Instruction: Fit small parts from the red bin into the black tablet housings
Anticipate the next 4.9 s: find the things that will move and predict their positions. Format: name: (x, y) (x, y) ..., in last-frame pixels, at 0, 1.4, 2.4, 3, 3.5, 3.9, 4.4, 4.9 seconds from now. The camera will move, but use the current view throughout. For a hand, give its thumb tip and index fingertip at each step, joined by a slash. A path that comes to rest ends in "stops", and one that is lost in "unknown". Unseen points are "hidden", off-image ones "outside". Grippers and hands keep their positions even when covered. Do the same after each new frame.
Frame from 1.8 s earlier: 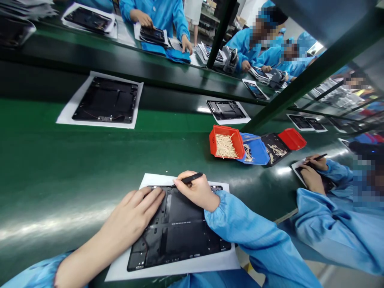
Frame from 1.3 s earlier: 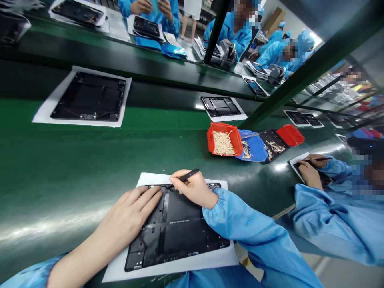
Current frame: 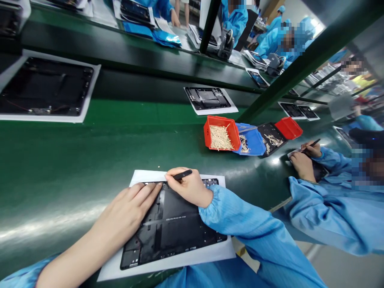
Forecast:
black tweezers: (181, 175) (179, 186) (188, 172) (189, 171) (186, 175) (183, 183) (184, 183) (192, 183)
right hand: (168, 176)/(164, 180) (165, 184)/(163, 187) (174, 173)/(170, 178) (174, 172)/(177, 181) (173, 175)/(170, 179) (171, 180)/(169, 183) (171, 180)/(169, 184) (176, 181)/(173, 184)

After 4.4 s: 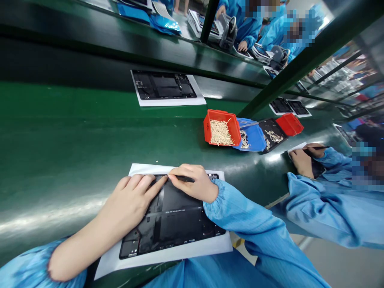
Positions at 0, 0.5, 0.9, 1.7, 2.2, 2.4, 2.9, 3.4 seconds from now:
black tweezers: (183, 178) (191, 178) (188, 181) (191, 176) (183, 180) (184, 180) (177, 182) (179, 180)
left hand: (147, 190)/(165, 176) (148, 191)/(163, 176) (148, 192)/(163, 176) (146, 185)/(152, 172) (149, 182)/(155, 174) (150, 182)/(155, 174) (154, 181)/(158, 177) (150, 179)/(156, 177)
right hand: (170, 175)/(168, 179) (174, 176)/(172, 179) (173, 178)/(170, 180) (174, 174)/(172, 178) (167, 179)/(166, 182) (168, 178)/(167, 183) (161, 181)/(159, 183) (162, 179)/(162, 182)

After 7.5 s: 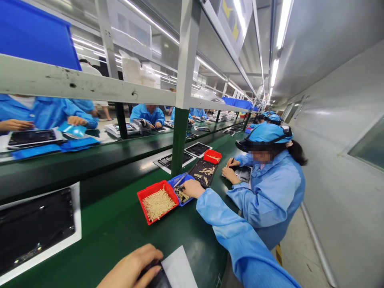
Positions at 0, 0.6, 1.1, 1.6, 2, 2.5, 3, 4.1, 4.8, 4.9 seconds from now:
black tweezers: (182, 187) (188, 179) (193, 181) (178, 186) (166, 208) (169, 202) (169, 203) (169, 210) (194, 186) (187, 192)
small strip part with beige backing: hidden hidden (184, 181) (165, 192) (157, 205) (154, 208) (156, 206) (160, 208) (158, 187) (159, 191)
right hand: (181, 191)/(183, 188) (181, 184)/(184, 188) (185, 179)/(188, 184) (165, 193)/(168, 195) (161, 205)/(158, 205) (164, 202)/(162, 202) (162, 205)/(163, 208) (163, 208)/(160, 210) (183, 184)/(182, 187) (178, 189)/(176, 192)

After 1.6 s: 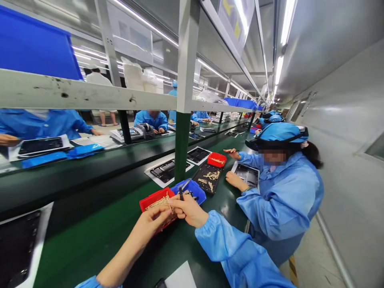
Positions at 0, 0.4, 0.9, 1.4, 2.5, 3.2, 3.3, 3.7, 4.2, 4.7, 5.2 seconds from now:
black tweezers: (181, 194) (169, 218) (173, 212) (173, 213) (173, 221) (199, 195) (191, 202) (170, 219) outside outside outside
small strip part with beige backing: (168, 202) (160, 215) (157, 219) (159, 216) (163, 220) (161, 196) (161, 201) (133, 245) outside outside outside
left hand: (172, 210)/(173, 213) (162, 217)/(162, 222) (159, 217)/(158, 220) (160, 219)/(159, 218) (161, 224)/(164, 219) (165, 200)/(165, 201) (161, 204)/(166, 199) (130, 249)/(135, 240) outside outside outside
right hand: (168, 202)/(172, 204) (164, 216)/(161, 216) (168, 211)/(165, 211) (166, 214)/(166, 218) (166, 219)/(163, 222) (187, 193)/(186, 196) (181, 199)/(179, 201) (152, 222)/(143, 227) outside outside outside

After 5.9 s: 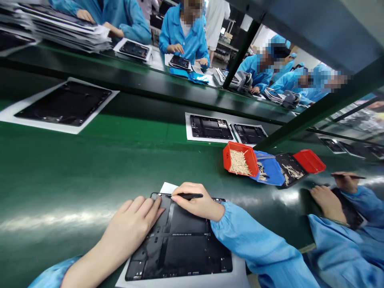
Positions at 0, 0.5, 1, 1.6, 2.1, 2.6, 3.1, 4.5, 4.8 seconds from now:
black tweezers: (189, 196) (187, 199) (186, 201) (185, 201) (198, 193) (197, 193) (197, 188) (197, 192) (194, 201)
left hand: (159, 208)/(160, 199) (159, 209)/(160, 200) (149, 211)/(164, 199) (150, 211)/(164, 199) (152, 211)/(166, 199) (156, 214)/(170, 202) (156, 213)/(171, 200) stops
right hand: (173, 198)/(172, 200) (171, 200)/(168, 202) (171, 201)/(167, 202) (170, 200)/(167, 202) (182, 191)/(181, 197) (182, 191)/(179, 195) (181, 189)/(179, 192) (182, 191)/(178, 195) (180, 197)/(176, 200)

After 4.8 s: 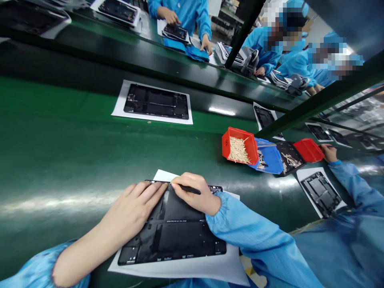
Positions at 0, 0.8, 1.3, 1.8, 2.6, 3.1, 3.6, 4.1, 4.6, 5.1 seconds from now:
black tweezers: (188, 189) (193, 180) (193, 179) (192, 183) (194, 185) (197, 187) (198, 186) (195, 189) (191, 187) (185, 188)
left hand: (151, 199)/(166, 185) (151, 198)/(169, 185) (150, 198)/(170, 185) (152, 197)/(170, 184) (152, 198)/(171, 184) (152, 198)/(171, 184) (152, 198)/(172, 184) (151, 199)/(164, 187) (157, 190)/(160, 177) (158, 184)/(164, 181)
right hand: (173, 185)/(170, 188) (178, 180)/(176, 184) (179, 179)/(176, 183) (179, 180)/(176, 184) (180, 183)/(177, 185) (181, 183)/(179, 187) (181, 183)/(179, 186) (180, 186)/(177, 188) (173, 185)/(171, 188) (168, 186)/(166, 188)

